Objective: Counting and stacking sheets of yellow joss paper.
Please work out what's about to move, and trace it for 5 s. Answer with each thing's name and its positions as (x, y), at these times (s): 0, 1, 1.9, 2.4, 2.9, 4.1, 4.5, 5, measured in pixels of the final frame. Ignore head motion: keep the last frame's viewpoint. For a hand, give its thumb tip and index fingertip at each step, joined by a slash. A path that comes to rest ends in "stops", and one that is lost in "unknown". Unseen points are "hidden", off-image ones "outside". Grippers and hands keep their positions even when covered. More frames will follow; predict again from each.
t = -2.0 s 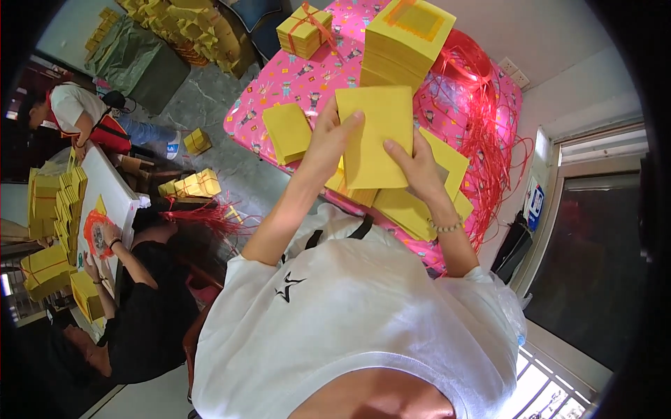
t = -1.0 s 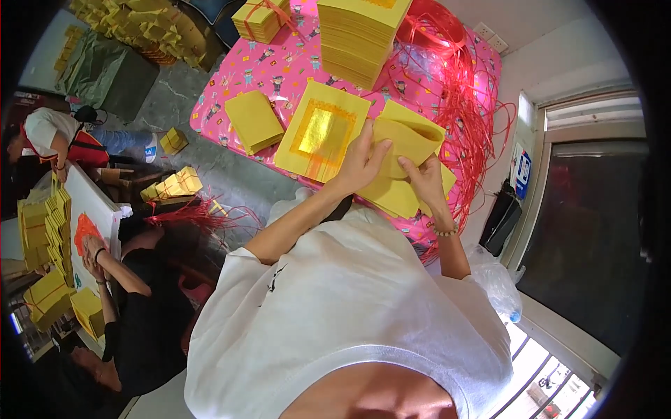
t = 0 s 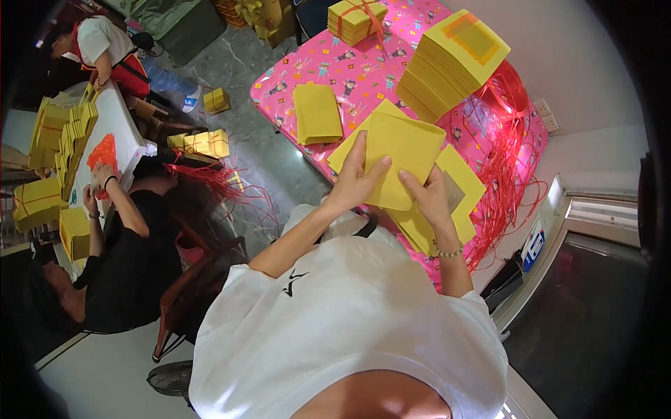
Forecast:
folded yellow joss paper sheets: (402, 160) (373, 141) (351, 164) (340, 163) (326, 161) (316, 125) (322, 107) (319, 121)
left hand: (390, 159)/(384, 133) (367, 129)/(366, 116) (341, 159)/(335, 136) (329, 157)/(324, 134) (315, 154)/(310, 134) (304, 117)/(301, 104) (316, 103)/(309, 95) (311, 119)/(303, 114)
right hand: (401, 173)/(404, 154) (384, 134)/(376, 132) (374, 140)/(367, 140) (360, 156)/(353, 156) (347, 170)/(340, 169) (334, 127)/(333, 125) (336, 112)/(342, 109) (333, 123)/(343, 116)

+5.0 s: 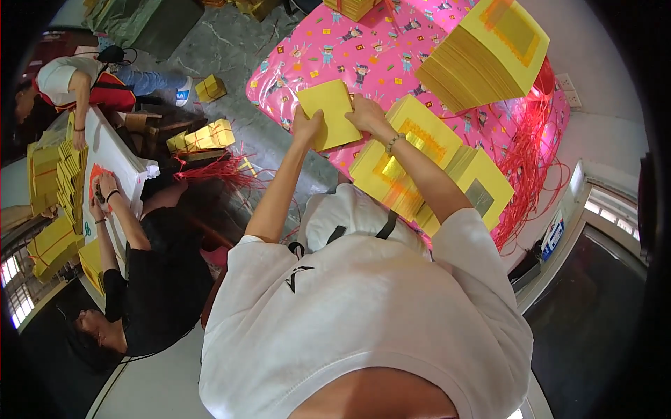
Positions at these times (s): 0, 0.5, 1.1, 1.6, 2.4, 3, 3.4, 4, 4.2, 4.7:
folded yellow joss paper sheets: hidden hidden hidden hidden (410, 156) (411, 158) (411, 156) (412, 157) (412, 158) (423, 163)
left hand: (320, 110)/(310, 103) (326, 117)/(302, 107) (335, 120)/(299, 105) (341, 119)/(336, 93) (373, 156)/(372, 134) (371, 183)/(377, 177) (370, 182)/(377, 176) (376, 187)/(377, 177) (377, 190)/(380, 177) (389, 163)/(404, 153)
right hand: (346, 114)/(356, 103) (344, 116)/(357, 116) (343, 118)/(355, 115) (356, 112)/(361, 103) (392, 207)/(398, 201) (397, 199)/(403, 193) (395, 202)/(404, 191) (397, 207)/(405, 195) (401, 202)/(406, 196) (431, 183)/(459, 166)

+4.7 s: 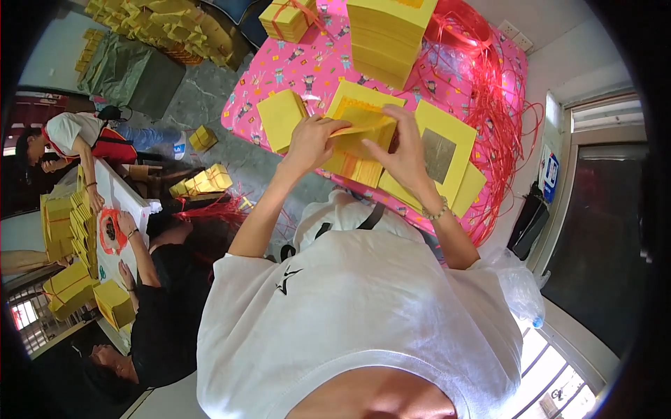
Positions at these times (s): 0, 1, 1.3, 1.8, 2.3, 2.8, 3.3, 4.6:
folded yellow joss paper sheets: (362, 126) (346, 119) (346, 117) (346, 122) (372, 129) (383, 121) (391, 125) (389, 123)
left hand: (336, 138)/(346, 126) (323, 130)/(300, 122) (319, 134)/(309, 124) (331, 131)/(323, 111) (363, 129)/(357, 108) (377, 122)/(357, 96) (379, 127)/(372, 104) (371, 118)/(366, 102)
right hand: (372, 137)/(389, 111) (384, 119)/(394, 99) (394, 105)/(393, 94) (378, 89)/(370, 92) (378, 112)/(368, 111) (387, 129)/(392, 110) unknown

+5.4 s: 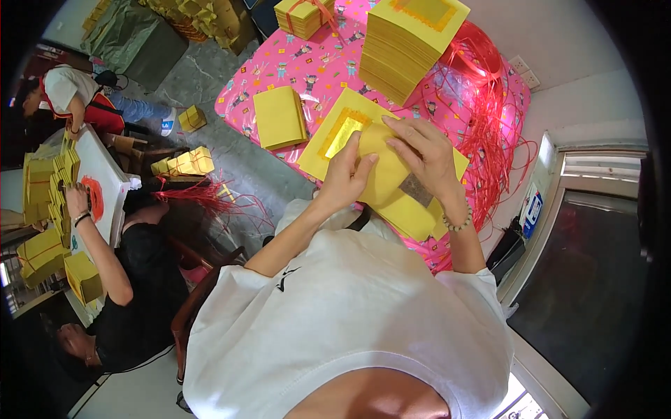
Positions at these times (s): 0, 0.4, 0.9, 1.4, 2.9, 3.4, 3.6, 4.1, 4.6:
folded yellow joss paper sheets: (386, 162) (410, 143) (425, 148) (408, 140) (339, 150) (316, 154) (308, 148) (330, 143) (345, 138)
left hand: (371, 157)/(364, 134) (398, 145)/(385, 120) (413, 152)/(406, 127) (233, 282)/(229, 274) (244, 165)/(240, 153) (221, 187)/(223, 175) (181, 205)/(184, 189) (316, 147)/(301, 124) (332, 144)/(317, 118)
right hand: (393, 144)/(391, 120) (440, 137)/(443, 114) (439, 143)/(430, 137) (422, 133)/(417, 124) (346, 138)/(342, 128) (319, 141)/(311, 126) (315, 141)/(311, 129) (337, 141)/(332, 127) (354, 138)/(350, 123)

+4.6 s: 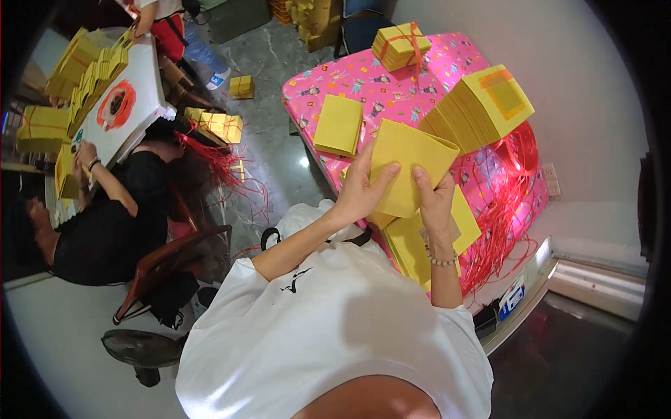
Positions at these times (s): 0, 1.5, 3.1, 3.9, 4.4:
folded yellow joss paper sheets: (409, 168) (407, 200) (374, 171) (343, 179) (328, 151)
left hand: (398, 167)/(394, 140) (400, 189)/(401, 169) (366, 160)/(368, 147) (333, 169)/(334, 158) (316, 144)/(317, 139)
right hand: (415, 171)/(416, 158) (436, 189)/(432, 179) (401, 179)/(393, 182) (364, 186)/(360, 192) (346, 178)/(347, 184)

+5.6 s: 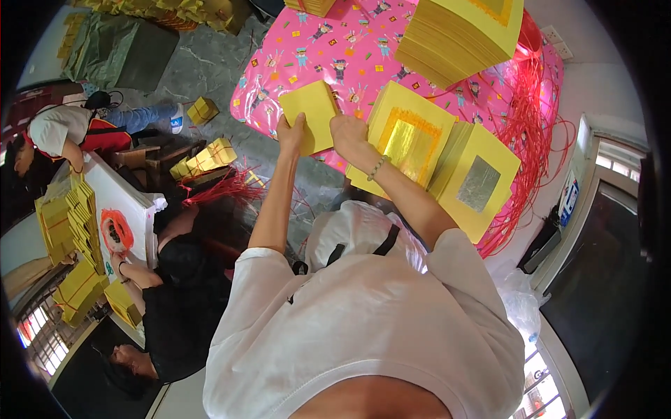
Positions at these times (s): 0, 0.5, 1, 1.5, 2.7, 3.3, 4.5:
folded yellow joss paper sheets: hidden hidden (403, 144) (403, 144) (402, 140) (412, 141) (428, 149)
left hand: (302, 113)/(298, 109) (302, 108)/(289, 110) (310, 122)/(287, 112) (368, 189)/(368, 172) (363, 175)/(362, 168) (385, 178)/(391, 166) (424, 160)/(417, 130)
right hand: (341, 131)/(340, 130) (356, 128)/(361, 117) (401, 204)/(408, 178) (399, 200)/(406, 183) (400, 178)/(404, 175) (405, 180)/(411, 176) (432, 158)/(436, 136)

